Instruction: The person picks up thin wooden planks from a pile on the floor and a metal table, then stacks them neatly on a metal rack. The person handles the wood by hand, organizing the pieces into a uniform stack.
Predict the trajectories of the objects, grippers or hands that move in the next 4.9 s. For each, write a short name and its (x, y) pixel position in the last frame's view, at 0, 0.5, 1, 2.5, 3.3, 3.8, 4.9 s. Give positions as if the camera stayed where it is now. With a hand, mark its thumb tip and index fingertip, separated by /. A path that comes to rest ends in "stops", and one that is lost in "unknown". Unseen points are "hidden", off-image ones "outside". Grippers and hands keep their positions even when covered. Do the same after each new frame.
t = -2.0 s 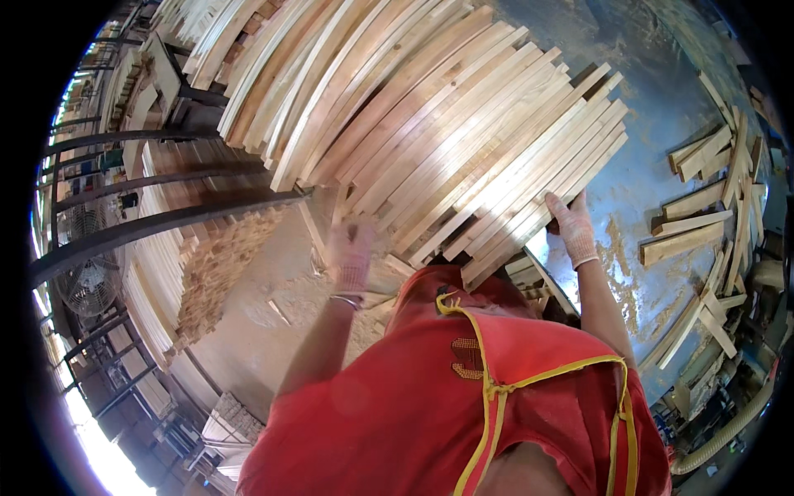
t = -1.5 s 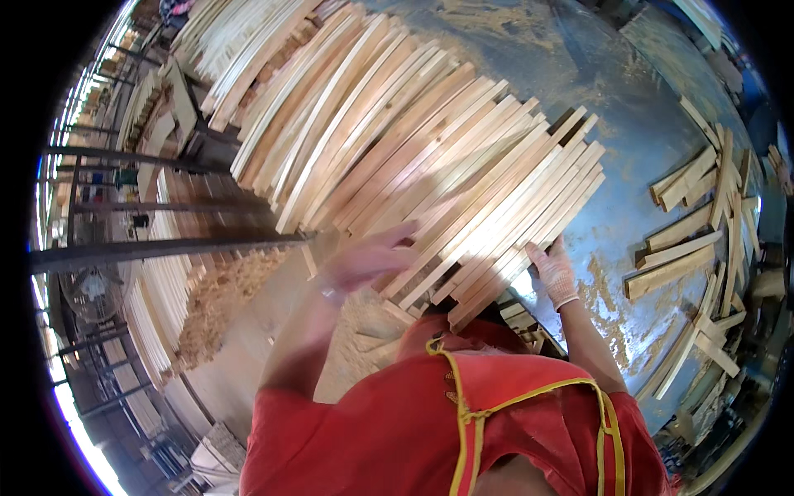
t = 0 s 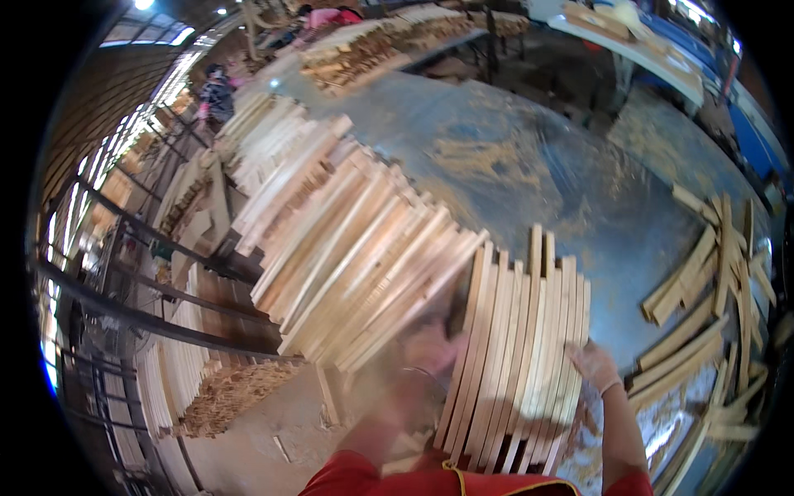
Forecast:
bundle of pale wooden strips: (519, 360) (583, 301) (544, 336) (522, 353) (522, 353) (500, 340) (484, 337)
left hand: (465, 347)/(445, 332) (541, 303)/(499, 244) (486, 331)/(497, 289) (501, 332)/(493, 311) (313, 258)/(308, 236) (460, 366)/(452, 326) (466, 316)/(459, 297)
right hand: (568, 348)/(580, 338) (639, 326)/(650, 299) (607, 361)/(628, 328) (605, 285)/(612, 265) (573, 420)/(591, 402) (511, 387)/(546, 365) (601, 333)/(610, 320)

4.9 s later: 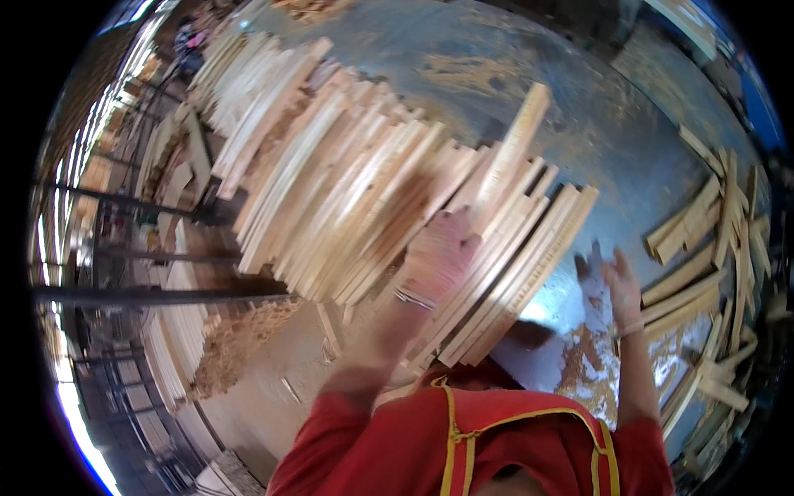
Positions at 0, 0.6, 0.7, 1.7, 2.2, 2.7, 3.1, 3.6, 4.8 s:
bundle of pale wooden strips: (490, 267) (490, 267) (490, 267) (512, 275) (609, 170) (442, 280) (227, 315) (177, 332) (192, 333)
thin pale wooden strip: (486, 198) (363, 206) (363, 206) hidden hidden hidden hidden hidden hidden
left hand: (466, 239)/(457, 219) (380, 245)/(370, 217) (389, 256)/(379, 228) (491, 268)/(467, 244) (538, 237)/(489, 144) (366, 379)/(307, 304) (231, 412)/(194, 395) (186, 395)/(172, 398) (170, 323)/(167, 321)
right hand: (604, 262)/(612, 249) (546, 316)/(566, 297) (544, 311)/(565, 294) (546, 291)/(557, 275) (637, 251)/(670, 217) (483, 338)/(500, 307) (277, 357)/(281, 331) (197, 351)/(196, 337) (214, 391)/(220, 382)

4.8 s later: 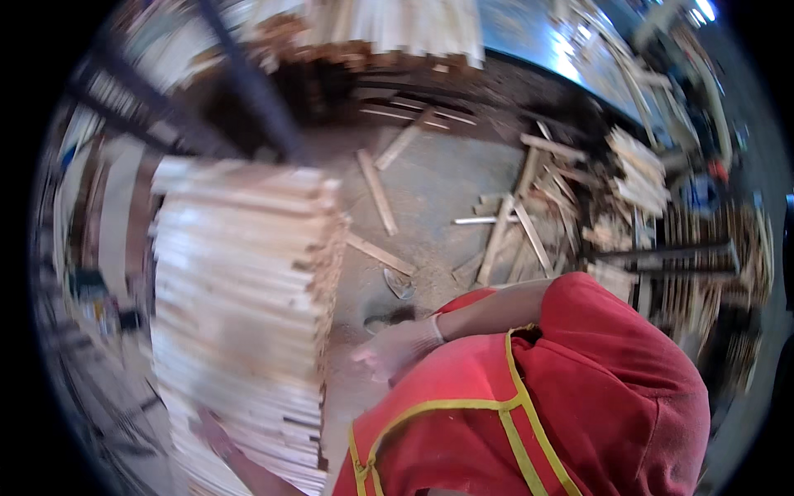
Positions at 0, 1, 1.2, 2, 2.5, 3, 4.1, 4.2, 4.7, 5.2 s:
bundle of mixed wooden planks: hidden hidden hidden hidden hidden (524, 201) (486, 223) stops
flat wooden plank: (496, 239) (496, 239) (496, 239) (493, 231) (521, 186) (507, 186) hidden hidden hidden hidden
narrow wooden plank: (533, 238) (533, 238) (533, 238) (551, 263) (555, 216) hidden hidden hidden hidden hidden
left hand: (202, 405)/(194, 417) (467, 306)/(459, 312) (475, 287)/(467, 292) (490, 231)/(480, 215) (521, 178)/(514, 174) (508, 187)/(504, 184) (490, 218)/(481, 218) (492, 219)/(479, 213) (484, 218)/(468, 213) (489, 223)/(477, 211)
right hand: (386, 377)/(372, 365) (555, 325)/(555, 330) (556, 318)/(558, 325) (526, 290)/(534, 302) (531, 262)/(543, 249) (526, 225)/(528, 217) (488, 265)/(491, 259) (500, 248)/(499, 248) (492, 234)/(504, 229) (489, 248)/(495, 245)

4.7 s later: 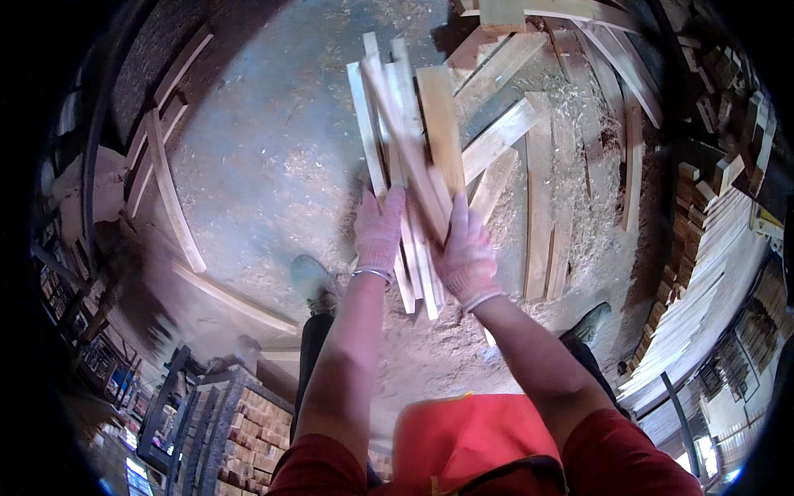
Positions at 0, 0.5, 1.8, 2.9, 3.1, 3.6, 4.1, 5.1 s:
bundle of mixed wooden planks: (409, 180) (422, 187) (459, 181) (419, 195) (410, 189) (424, 190) (417, 184) (432, 187)
narrow wooden plank: (633, 161) (633, 161) hidden (636, 145) (627, 163) (480, 172) hidden hidden
wide wooden plank: (501, 12) (501, 12) (501, 12) (501, 12) (501, 12) (501, 12) outside (487, 170)
left hand: (397, 193)/(366, 189) (415, 201)/(375, 183) (258, 296)/(246, 300) (347, 177)/(353, 170) (347, 184)/(349, 174) (356, 194)/(351, 186) (392, 188)/(370, 179) (391, 194)/(360, 182)
right hand: (434, 240)/(461, 191) (446, 270)/(463, 228) (462, 220)/(507, 182) (613, 185)/(639, 176) (608, 207)/(627, 190) (495, 269)/(493, 244) (488, 1)/outside (530, 44)/(527, 48)

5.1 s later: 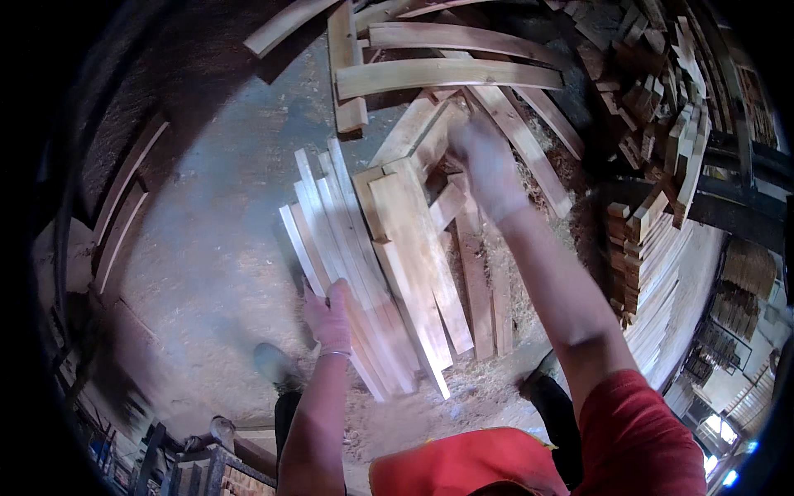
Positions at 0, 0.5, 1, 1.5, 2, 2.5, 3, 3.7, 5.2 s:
bundle of mixed wooden planks: (375, 273) (376, 269) (371, 272) (391, 297) (402, 306) (483, 409) hidden hidden hidden
long yellowish wooden plank: (449, 73) (507, 183) (441, 260) hidden hidden hidden hidden hidden hidden
flat wooden plank: (519, 134) (519, 134) (507, 124) (451, 308) hidden hidden hidden hidden hidden
left hand: (337, 284)/(309, 272) (338, 286)/(312, 274) (338, 281)/(317, 272) (354, 310)/(344, 314) (386, 332)/(365, 313) outside/(396, 460) unknown
right hand: (452, 129)/(451, 130) (470, 262)/(478, 243) (502, 154)/(524, 133) (453, 335)/(447, 304) (446, 352)/(445, 329) (549, 469)/(539, 459) unknown

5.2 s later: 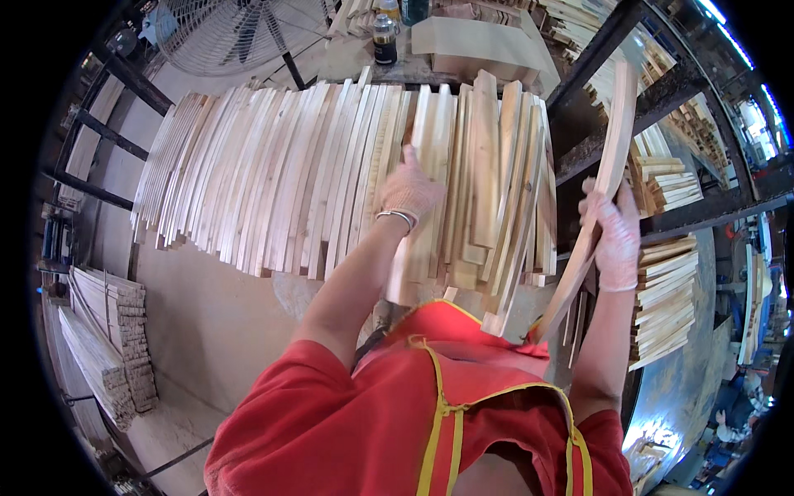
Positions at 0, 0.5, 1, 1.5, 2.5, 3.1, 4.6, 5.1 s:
bundle of mixed wooden planks: (484, 198) (484, 198) (486, 196) (484, 188) (474, 187) (482, 179) (463, 184) (485, 174)
long wooden strip: (602, 205) (459, 191) hidden hidden hidden hidden hidden hidden
left hand: (436, 189)/(407, 156) (413, 187)/(389, 162) (465, 201)/(452, 166) (483, 195)/(449, 174) (329, 185)/(318, 154) (462, 196)/(461, 196) (435, 208)/(427, 180) (434, 230)/(423, 224)
right hand: (595, 193)/(600, 170) (451, 150)/(464, 141) (519, 212)/(547, 194) (483, 221)/(522, 193) (498, 185)/(518, 156) (494, 195)/(515, 170) (435, 214)/(471, 181) (461, 204)/(482, 166)

